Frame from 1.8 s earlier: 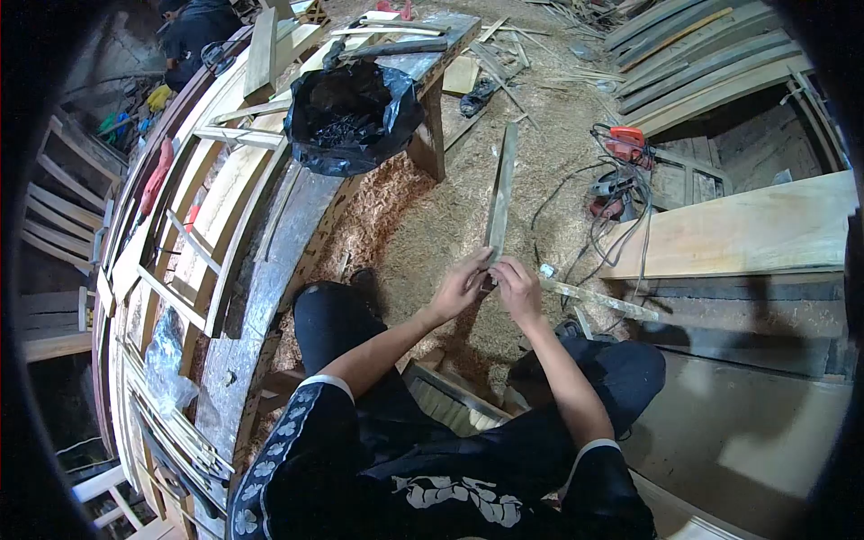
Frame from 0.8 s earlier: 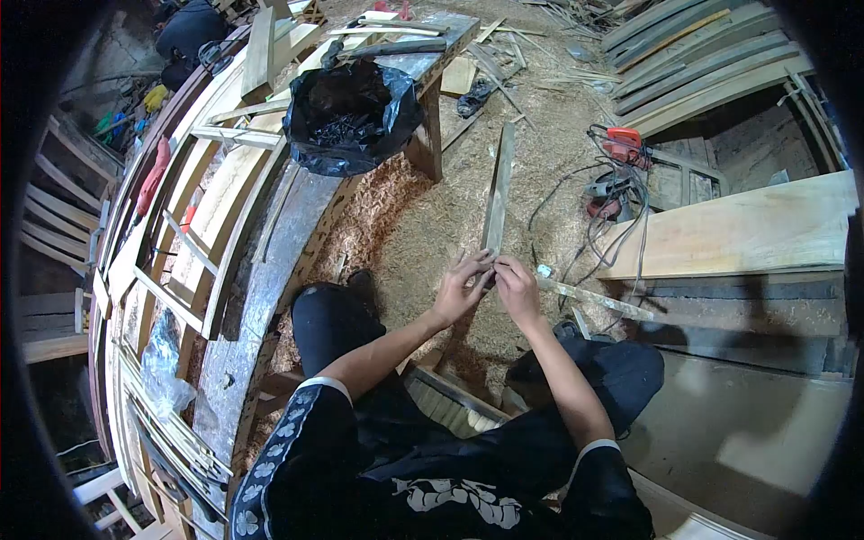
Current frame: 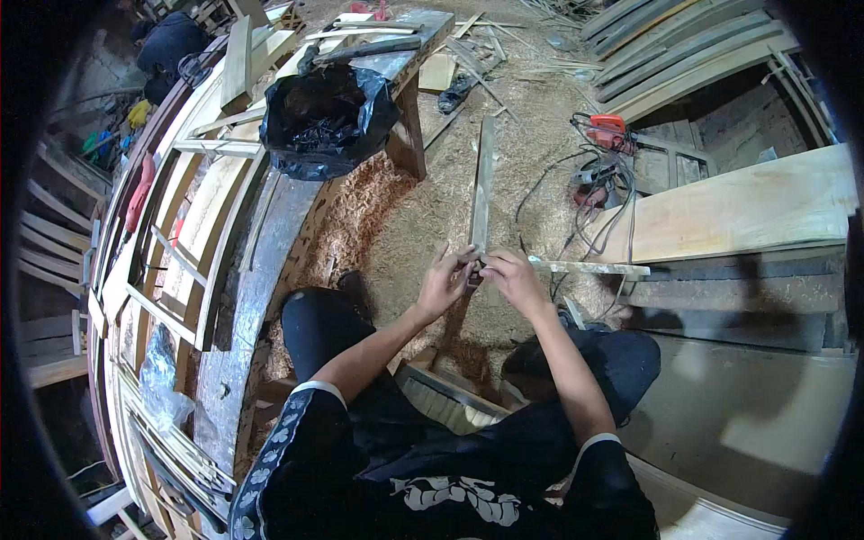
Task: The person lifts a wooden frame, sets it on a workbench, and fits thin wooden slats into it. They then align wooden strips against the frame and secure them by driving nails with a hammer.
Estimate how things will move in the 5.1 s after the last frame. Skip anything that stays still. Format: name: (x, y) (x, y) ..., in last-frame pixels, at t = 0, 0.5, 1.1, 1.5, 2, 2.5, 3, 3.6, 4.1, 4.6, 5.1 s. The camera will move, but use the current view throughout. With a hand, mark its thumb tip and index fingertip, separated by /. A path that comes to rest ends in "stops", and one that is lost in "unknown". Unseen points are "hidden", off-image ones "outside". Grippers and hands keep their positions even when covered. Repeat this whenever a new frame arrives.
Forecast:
grey wooden frame: (482, 194) (484, 193) (467, 182) (452, 158) (453, 112) (465, 117) (489, 169) (471, 218) (468, 208) (483, 200) (482, 202)
thin pale wooden slat: (564, 267) (558, 273) (590, 278) stops
small hammer with pale wooden handle: (377, 24) (377, 24) (377, 24) (377, 24) (374, 22) (404, 19) (496, 147) (485, 226) (474, 222) (533, 191) (574, 241)
left hand: (468, 269)/(471, 259) (468, 266)/(474, 255) (456, 224)/(456, 219) (453, 181)/(451, 180) (459, 135)/(457, 135) (470, 146)/(467, 150) (479, 205)/(478, 212) (461, 253)/(458, 250) (461, 248)/(459, 244) (479, 252)/(476, 245) (478, 249)/(474, 242)
right hand: (484, 273)/(485, 261) (481, 273)/(485, 257) (487, 185)/(494, 168) (442, 72)/(437, 51) (405, 33)/(411, 22) (451, 35)/(450, 28) (549, 196)/(549, 174) (540, 259)/(533, 235) (520, 257)/(523, 239) (550, 246)/(549, 220) (539, 239)/(562, 220)

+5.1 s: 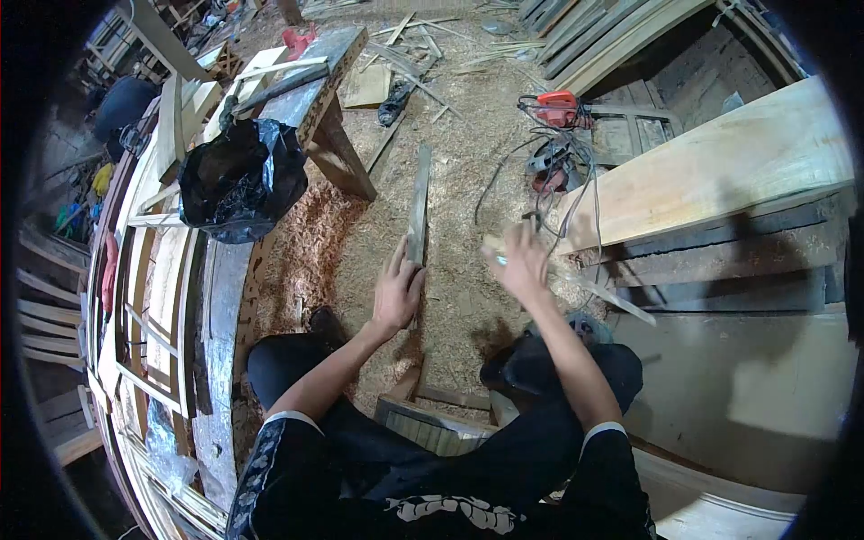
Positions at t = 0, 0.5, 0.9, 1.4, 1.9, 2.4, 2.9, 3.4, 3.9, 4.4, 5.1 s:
grey wooden frame: (417, 223) (421, 240) (410, 241) (419, 238) (415, 231) (422, 210) stops
thin pale wooden slat: (574, 278) (519, 287) (519, 290) (518, 299) (524, 299) (519, 294) (521, 283) (524, 284) (524, 274) stops
left hand: (422, 273)/(418, 266) (412, 289)/(412, 278) (405, 286)/(405, 280) (409, 297)/(409, 299) (418, 291)/(420, 295) (410, 270)/(412, 272) (409, 283)/(409, 279) (416, 291)/(420, 286) (418, 286)/(418, 283) (420, 286)/(421, 280) (421, 285)/(421, 272)
right hand: (486, 248)/(509, 223) (430, 299)/(432, 278) (425, 322)/(422, 309) (429, 327)/(419, 302) (436, 322)/(424, 296) (435, 300)/(427, 273) (432, 291)/(438, 275) (433, 295)/(429, 271) (433, 296)/(438, 277) stops

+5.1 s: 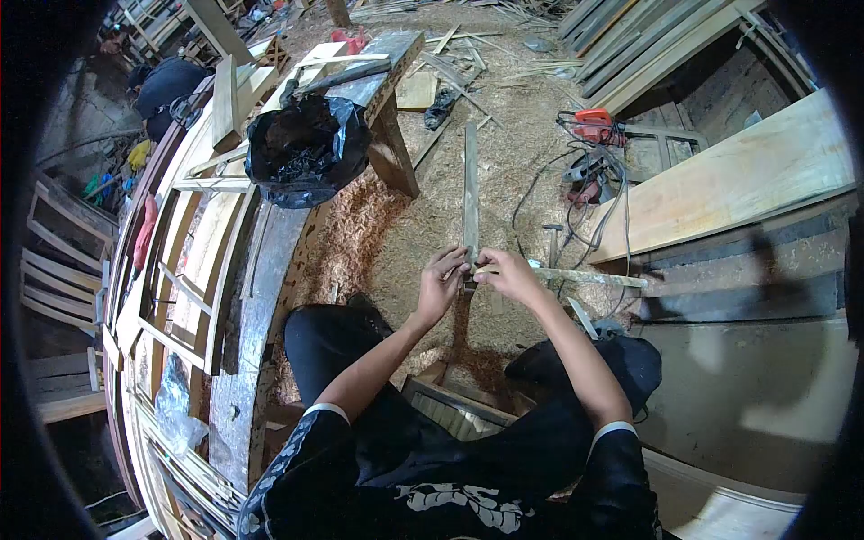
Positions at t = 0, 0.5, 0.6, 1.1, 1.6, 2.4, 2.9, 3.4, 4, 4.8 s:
grey wooden frame: (471, 200) (471, 200) (470, 201) (482, 195) (498, 191) (495, 193) (484, 199) (473, 190) (482, 183) (474, 198)
small hammer with pale wooden handle: (552, 255) (552, 255) (552, 255) (552, 255) (555, 250) (555, 244) (537, 196) (494, 239) (484, 231) (503, 245)
left hand: (465, 268)/(466, 257) (465, 273)/(467, 257) (465, 274)/(468, 258) (479, 276)/(482, 267) (494, 277)/(499, 268) (489, 284)/(492, 273) (479, 279)/(484, 264) (471, 274)/(474, 258) (469, 271)/(474, 254) (478, 282)/(481, 259)
right hand: (475, 279)/(482, 261) (475, 283)/(482, 266) (475, 283)/(482, 265) (509, 259)/(508, 254) (543, 267)/(550, 254) (545, 250)/(559, 237) (524, 235)/(534, 225) (477, 275)/(503, 254) (479, 273)/(499, 246) (503, 273)/(512, 263)

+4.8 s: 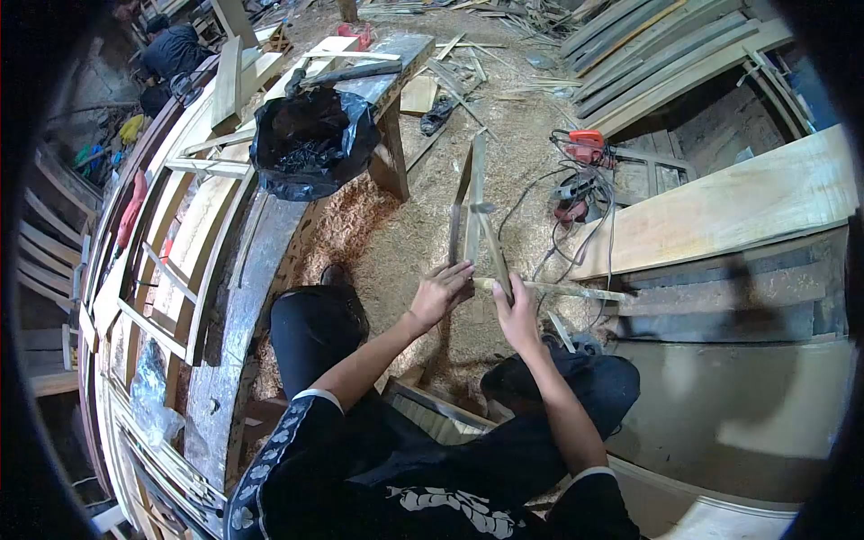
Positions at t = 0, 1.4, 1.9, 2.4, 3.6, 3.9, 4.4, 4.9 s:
small hammer with pale wooden handle: (497, 256) (499, 299) (498, 300) (499, 302) (498, 303) (516, 304) (499, 284) (474, 267)
right hand: (495, 284)/(503, 274) (506, 330)/(512, 306) (503, 329)/(510, 304) (505, 332)/(513, 305) (504, 330)/(515, 303) (511, 319)/(521, 300) (495, 304)/(504, 289) (469, 277)/(481, 268)

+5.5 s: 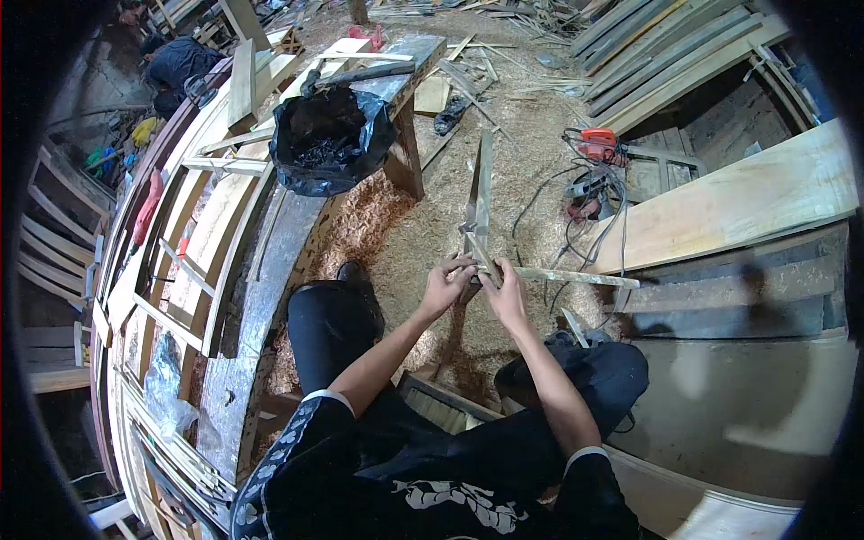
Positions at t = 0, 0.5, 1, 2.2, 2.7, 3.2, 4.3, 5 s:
small hammer with pale wooden handle: (487, 263) (488, 262) (484, 262) (504, 297) (503, 298) (503, 297) (506, 293) (501, 298)
right hand: (482, 272)/(496, 261) (483, 275)/(497, 264) (482, 272)/(493, 262) (500, 302)/(509, 283) (499, 305)/(508, 282) (499, 308)/(507, 286) (502, 302)/(511, 278) (502, 309)/(507, 284)

